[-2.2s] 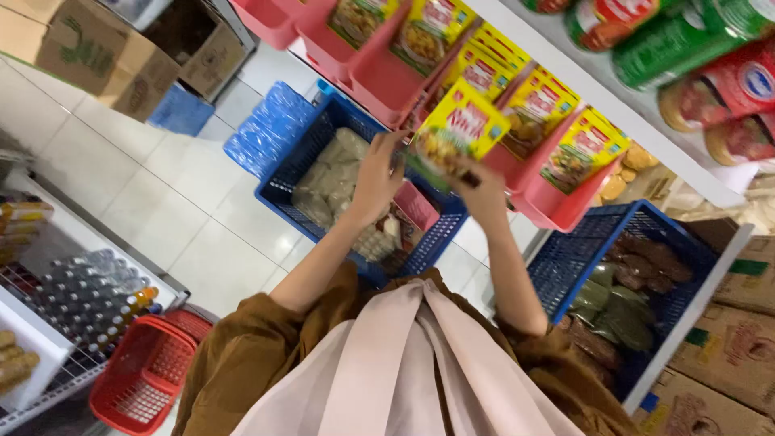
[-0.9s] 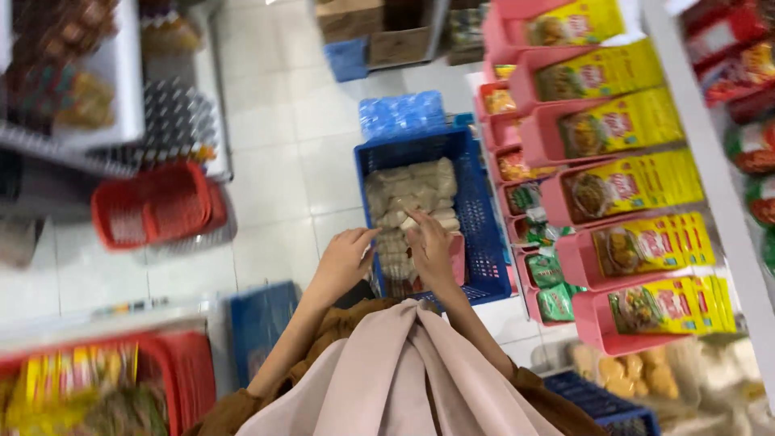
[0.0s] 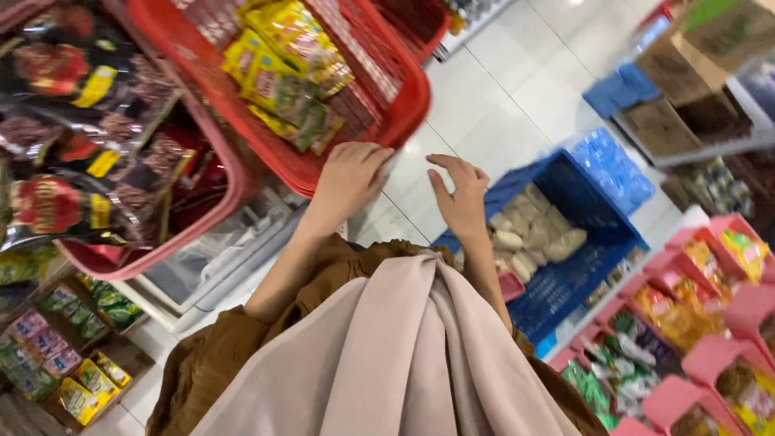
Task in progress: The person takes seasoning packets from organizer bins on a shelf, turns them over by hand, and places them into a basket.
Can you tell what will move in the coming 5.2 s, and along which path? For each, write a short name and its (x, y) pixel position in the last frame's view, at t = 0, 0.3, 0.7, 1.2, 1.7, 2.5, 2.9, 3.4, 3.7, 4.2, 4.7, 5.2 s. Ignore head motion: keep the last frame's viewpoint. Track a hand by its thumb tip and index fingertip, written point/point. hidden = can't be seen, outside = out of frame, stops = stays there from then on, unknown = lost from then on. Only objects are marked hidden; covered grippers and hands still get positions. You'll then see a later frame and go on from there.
yellow-green Racik sayur lodeh seasoning packet: (271, 80) (271, 80) (265, 89) (278, 60) (426, 157) (504, 269) (551, 363) outside outside outside outside outside
left hand: (384, 173)/(388, 152) (319, 155)/(315, 145) (305, 152)/(299, 148) (298, 133)/(301, 129) (403, 158)/(417, 161) (475, 279)/(499, 267) (528, 351)/(551, 343) outside/(628, 435) outside outside (554, 358)/(571, 354) (384, 226)/(391, 213)
right hand: (431, 172)/(430, 158) (321, 129)/(319, 112) (281, 92)/(297, 72) (298, 80)/(299, 63) (433, 187)/(465, 175) (501, 301)/(536, 295) (512, 369)/(557, 388) outside outside outside (592, 388)/(610, 388) (414, 265)/(410, 252)

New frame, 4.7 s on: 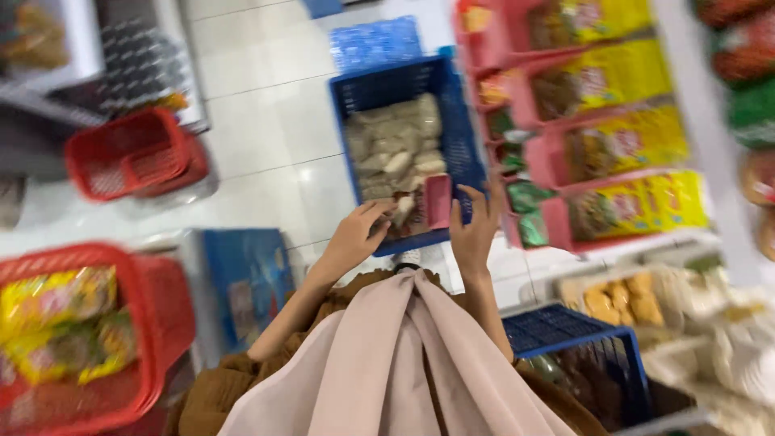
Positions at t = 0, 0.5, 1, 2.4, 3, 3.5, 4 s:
yellow-green Racik sayur lodeh seasoning packet: (54, 351) (54, 351) (54, 351) outside (168, 285) (430, 272) (507, 232)
left hand: (388, 224)/(396, 206) (144, 298)/(132, 285) (185, 310)/(178, 303) (83, 335)/(98, 310) (166, 296)/(201, 269) (403, 281)/(410, 246) (449, 227)/(453, 207)
right hand: (456, 203)/(463, 189) (196, 297)/(173, 296) (98, 328)/(56, 324) (56, 294)/(62, 288) (156, 327)/(146, 277) (444, 278)/(472, 243) (475, 255)/(509, 228)

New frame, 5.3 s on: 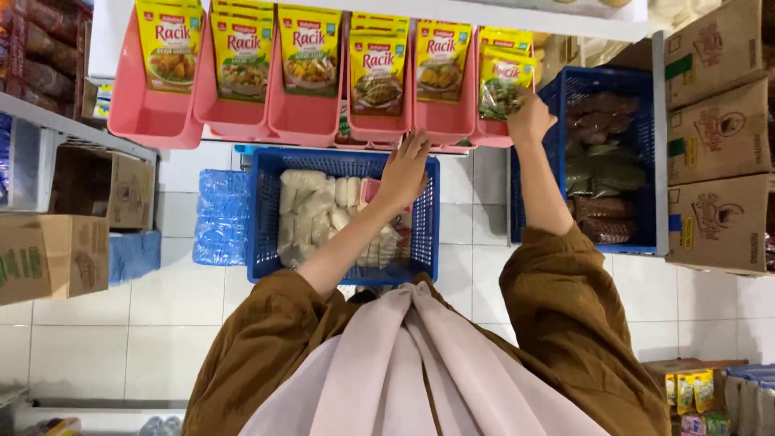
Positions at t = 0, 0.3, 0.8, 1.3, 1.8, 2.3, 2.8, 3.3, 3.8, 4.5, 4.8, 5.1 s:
yellow-green Racik sayur lodeh seasoning packet: (505, 85) (508, 79) (466, 147) stops
yellow-brown Racik tempe seasoning packet: hidden hidden hidden hidden outside outside outside outside outside (268, 261) (356, 203) (423, 119)
left hand: (421, 173)/(428, 138) (415, 190)/(419, 157) (211, 339)/(196, 320) outside outside outside outside outside outside (261, 296)/(259, 276) (333, 241)/(321, 217) (390, 182)/(398, 162)
right hand: (519, 111)/(517, 90) (507, 100)/(509, 84) (257, 268)/(240, 250) outside outside outside outside outside outside/(135, 428) (297, 292)/(288, 270) (373, 237)/(372, 215) (431, 142)/(430, 129)

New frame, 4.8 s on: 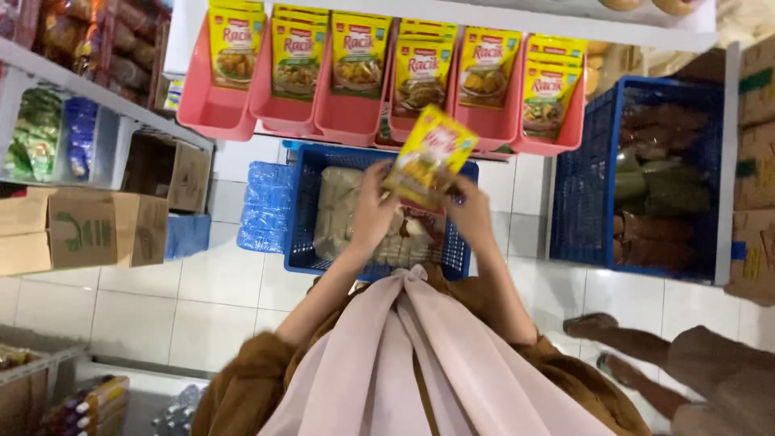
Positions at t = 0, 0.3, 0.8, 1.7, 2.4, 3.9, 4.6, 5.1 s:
yellow-brown Racik tempe seasoning packet: (430, 155) (506, 86) (488, 41) hidden hidden hidden (507, 41) (507, 41)
yellow-brown Racik tempe seasoning packet: outside outside outside outside outside outside (356, 358) (529, 100)
left hand: (397, 194)/(390, 166) (461, 146)/(474, 125) (455, 158)/(463, 129) (244, 418)/(229, 405) outside outside (340, 342)/(350, 322) (483, 140)/(469, 110)
right hand: (440, 196)/(442, 173) (511, 110)/(513, 96) (488, 73)/(491, 59) (246, 292)/(235, 292) outside outside (387, 343)/(368, 309) (526, 133)/(525, 112)

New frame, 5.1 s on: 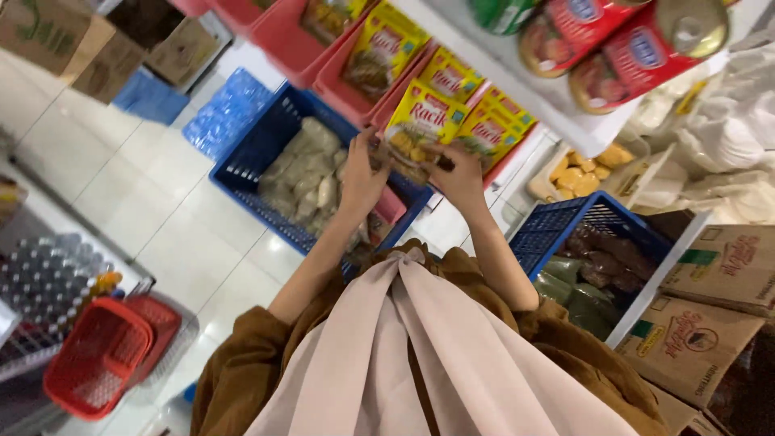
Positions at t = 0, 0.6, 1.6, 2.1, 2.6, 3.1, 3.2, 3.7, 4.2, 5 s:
yellow-brown Racik tempe seasoning packet: (419, 131) (388, 109) (432, 138) stops
yellow Racik sayur asem seasoning packet: outside outside outside outside outside outside outside outside outside (346, 262)
left hand: (385, 164)/(374, 132) (388, 149)/(386, 144) (214, 369)/(203, 347) outside outside outside outside outside outside/(187, 426) (324, 265)/(322, 247)
right hand: (425, 165)/(426, 145) (398, 132)/(400, 126) (229, 348)/(214, 341) outside outside outside outside outside outside (367, 276)/(362, 257)

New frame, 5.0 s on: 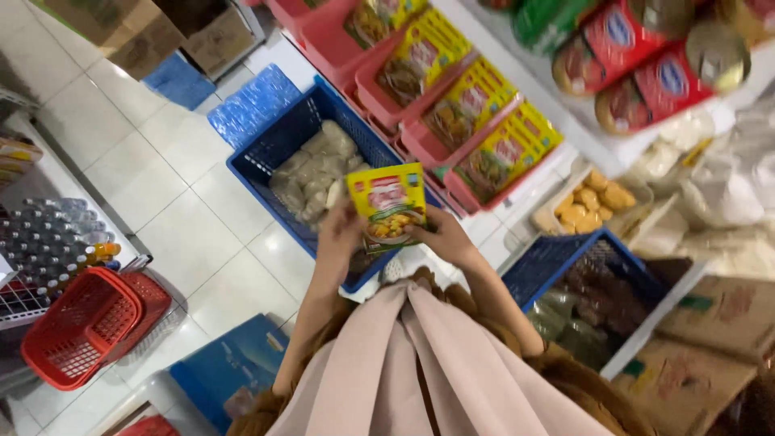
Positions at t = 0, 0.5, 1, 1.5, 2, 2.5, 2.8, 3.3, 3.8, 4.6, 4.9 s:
yellow Racik sayur asem seasoning packet: (389, 207) (378, 116) (414, 4) outside (404, 77) hidden hidden hidden hidden hidden hidden
yellow-green Racik sayur lodeh seasoning packet: outside outside outside outside outside outside outside outside outside outside (163, 386)
left hand: (360, 215)/(357, 198) (354, 156)/(348, 129) (384, 83)/(390, 59) (375, 110)/(384, 75) (243, 299)/(235, 283) outside outside outside outside outside (176, 389)/(148, 368)
right hand: (406, 229)/(401, 210) (408, 140)/(429, 104) (417, 30)/(425, 7) (413, 24)/outside (318, 258)/(310, 240) (225, 396)/(211, 398) outside outside outside (203, 421)/(209, 415) (237, 349)/(230, 341)

